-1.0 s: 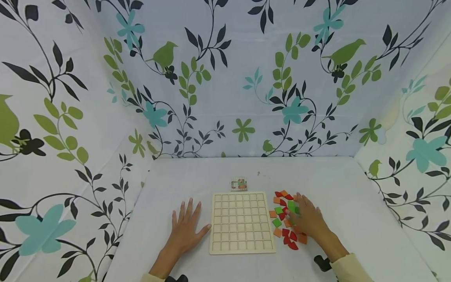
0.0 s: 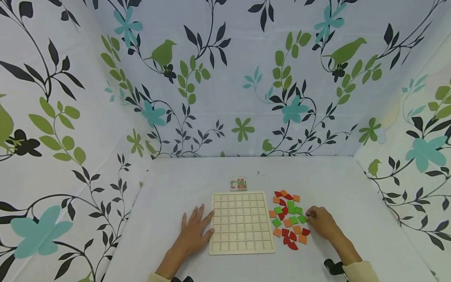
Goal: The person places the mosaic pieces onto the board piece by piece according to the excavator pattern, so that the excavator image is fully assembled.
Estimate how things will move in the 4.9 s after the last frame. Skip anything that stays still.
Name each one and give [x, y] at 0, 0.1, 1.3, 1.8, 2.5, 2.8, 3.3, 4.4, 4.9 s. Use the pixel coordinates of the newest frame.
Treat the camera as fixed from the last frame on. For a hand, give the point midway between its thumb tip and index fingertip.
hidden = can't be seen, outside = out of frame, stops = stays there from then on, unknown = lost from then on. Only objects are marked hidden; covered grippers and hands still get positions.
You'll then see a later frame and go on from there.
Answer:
blue semicircle tile: [309, 217] [308, 217] [312, 218] [314, 220] [304, 210] [283, 204] [264, 208] stops
right hand: [302, 216] [303, 216] [305, 218] [307, 220] [300, 208] [277, 206] [258, 210] stops

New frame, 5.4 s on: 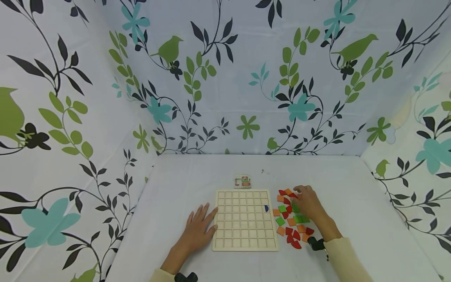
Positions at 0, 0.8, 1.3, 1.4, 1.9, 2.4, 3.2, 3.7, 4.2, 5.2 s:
orange square tile: [301, 197] [301, 196] [302, 196] [302, 196] [289, 200] [269, 216] stops
right hand: [288, 194] [296, 195] [297, 195] [297, 196] [283, 199] [264, 217] [263, 218] [262, 218] [275, 198] [273, 188]

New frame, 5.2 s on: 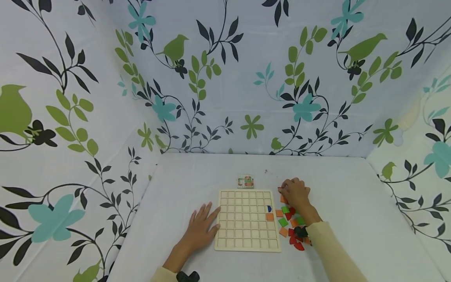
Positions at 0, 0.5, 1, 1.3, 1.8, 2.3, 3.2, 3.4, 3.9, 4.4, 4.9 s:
red quarter-circle tile: [280, 190] [279, 188] [277, 191] [278, 201] [273, 219] [271, 223] stops
right hand: [276, 188] [273, 188] [271, 192] [272, 201] [266, 223] [265, 227] [267, 225] [278, 212] [292, 197] [290, 196] [289, 195]

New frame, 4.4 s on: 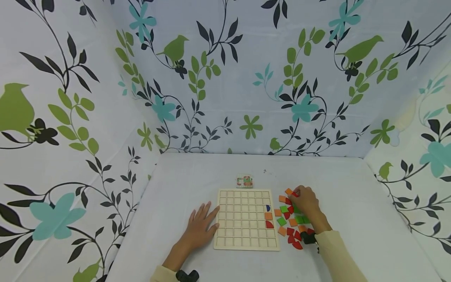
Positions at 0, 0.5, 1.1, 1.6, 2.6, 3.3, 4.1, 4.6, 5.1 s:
red quarter-circle tile: [296, 193] [294, 194] [296, 199] [275, 226] [270, 232] stops
red quarter-circle tile: [288, 201] [288, 201] [288, 201] [288, 201] [288, 201] [288, 201] [287, 202] [284, 195] [276, 194]
right hand: [288, 195] [287, 195] [289, 201] [269, 227] [265, 236] [267, 232] [284, 202] [280, 196] [270, 194]

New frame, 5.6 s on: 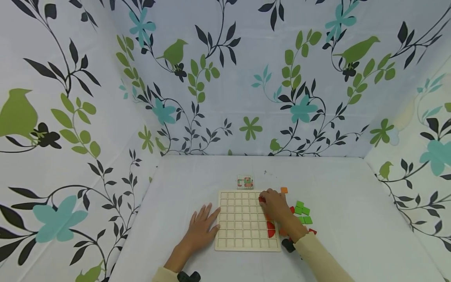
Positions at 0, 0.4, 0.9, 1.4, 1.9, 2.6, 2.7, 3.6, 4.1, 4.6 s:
orange square tile: [284, 190] [284, 190] [284, 190] [283, 189] [284, 193] [274, 198] [269, 201] [260, 209] stops
right hand: [256, 200] [254, 203] [256, 199] [277, 189] [278, 193] [269, 197] [264, 200] [257, 211] [276, 202] [296, 202]

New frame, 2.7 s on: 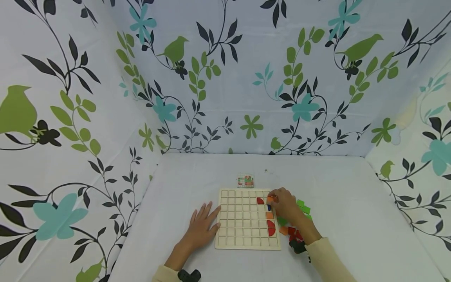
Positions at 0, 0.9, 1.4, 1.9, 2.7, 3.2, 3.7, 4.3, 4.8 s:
orange square tile: [270, 200] [261, 208] stops
green square tile: [300, 203] [300, 203] [300, 203] [300, 203] [292, 198] [287, 198] [274, 205] [262, 217] [261, 216]
right hand: [264, 199] [257, 210] [276, 201] [297, 201] [289, 198] [282, 198] [269, 205] [257, 218] [257, 216]

